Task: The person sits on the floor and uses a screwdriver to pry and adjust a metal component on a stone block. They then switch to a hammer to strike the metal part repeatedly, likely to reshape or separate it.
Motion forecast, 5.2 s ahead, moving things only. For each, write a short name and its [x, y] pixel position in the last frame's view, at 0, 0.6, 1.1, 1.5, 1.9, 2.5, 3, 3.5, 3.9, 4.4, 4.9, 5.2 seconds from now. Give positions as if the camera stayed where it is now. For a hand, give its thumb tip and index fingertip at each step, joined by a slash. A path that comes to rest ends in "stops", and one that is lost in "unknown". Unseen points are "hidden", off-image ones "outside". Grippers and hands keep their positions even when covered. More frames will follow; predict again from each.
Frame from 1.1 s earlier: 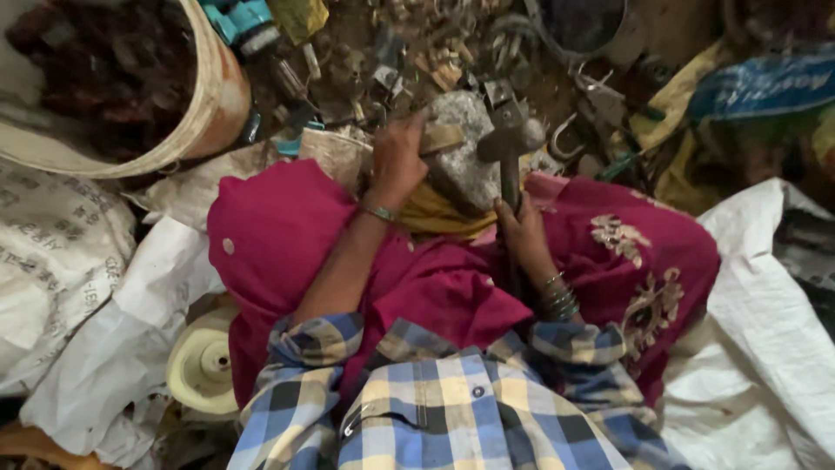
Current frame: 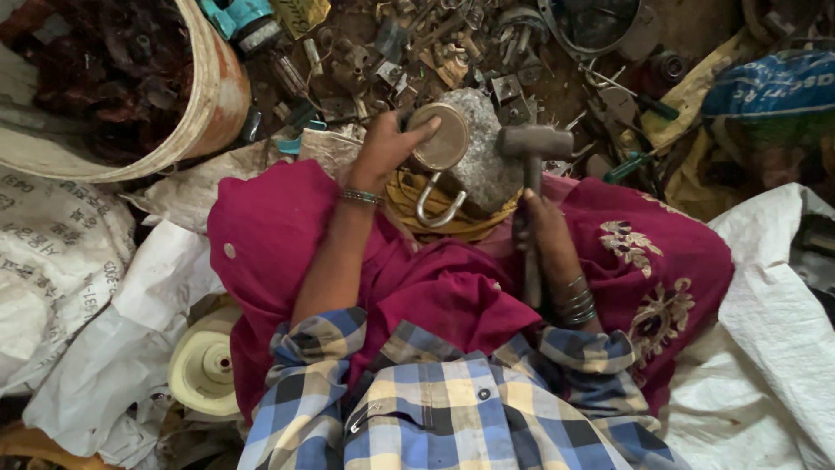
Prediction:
round brass padlock with steel shackle: [440, 138] [440, 136] [441, 135] [453, 131] [460, 132] [462, 142] [463, 141] [459, 135] [457, 145] [459, 135] [450, 118] [461, 131]
metal hammer: [532, 172] [535, 172] [535, 173] [534, 172] [537, 171] [534, 176] [525, 180] [773, 227] [533, 161] [825, 234] [559, 155] [739, 242]
left hand: [437, 124]/[433, 118] [444, 130]/[434, 117] [449, 148]/[435, 112] [461, 151]/[449, 116] [447, 153]/[445, 121] [433, 148]/[444, 116] [451, 160]/[439, 120] [452, 156]/[435, 122] [435, 150]/[434, 121] [453, 150]/[435, 116] [440, 143]/[427, 110] [441, 152]/[442, 120]
right hand: [530, 192]/[522, 207] [534, 189]/[526, 204] [533, 189]/[526, 205] [532, 189]/[526, 204] [534, 189]/[528, 207] [526, 196]/[523, 209] [512, 211]/[516, 203] [638, 208]/[675, 189] [510, 194]/[526, 166] [599, 224]/[621, 208] [539, 202]/[558, 181] [588, 221]/[613, 201]

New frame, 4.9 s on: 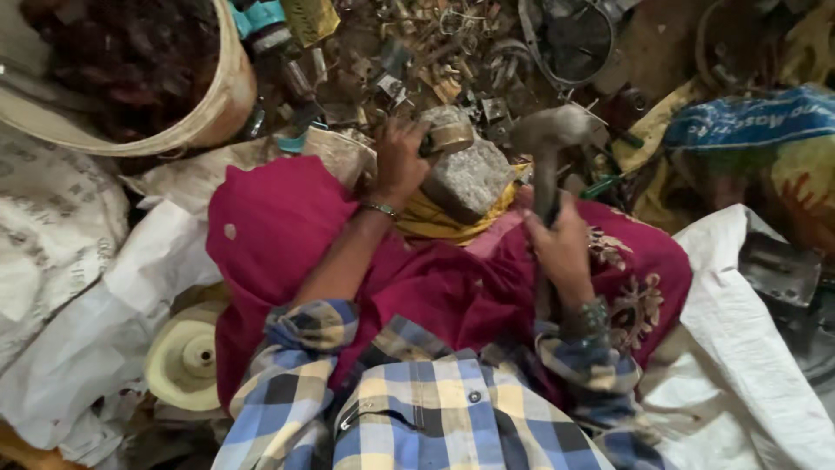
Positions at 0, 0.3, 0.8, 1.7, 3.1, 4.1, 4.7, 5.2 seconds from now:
round brass padlock with steel shackle: [449, 136] [458, 147] [459, 135] [461, 143] [444, 139] [473, 170] [498, 183] [491, 186]
metal hammer: [547, 172] [697, 250] [534, 171] [542, 178] [531, 193] [519, 182] stops
left hand: [438, 157]/[429, 126] [439, 165]/[442, 136] [441, 159]/[438, 134] [452, 161]/[449, 128] [447, 152]/[428, 119] [465, 163]/[461, 149] [473, 180]/[477, 156] [471, 180]/[469, 163]
right hand: [528, 213]/[544, 196] [572, 230]/[593, 214] [513, 207]/[537, 184] [515, 203]/[531, 190] [519, 213]/[518, 213] [507, 190]/[503, 175] [512, 193]/[496, 186] [508, 196]/[492, 194]

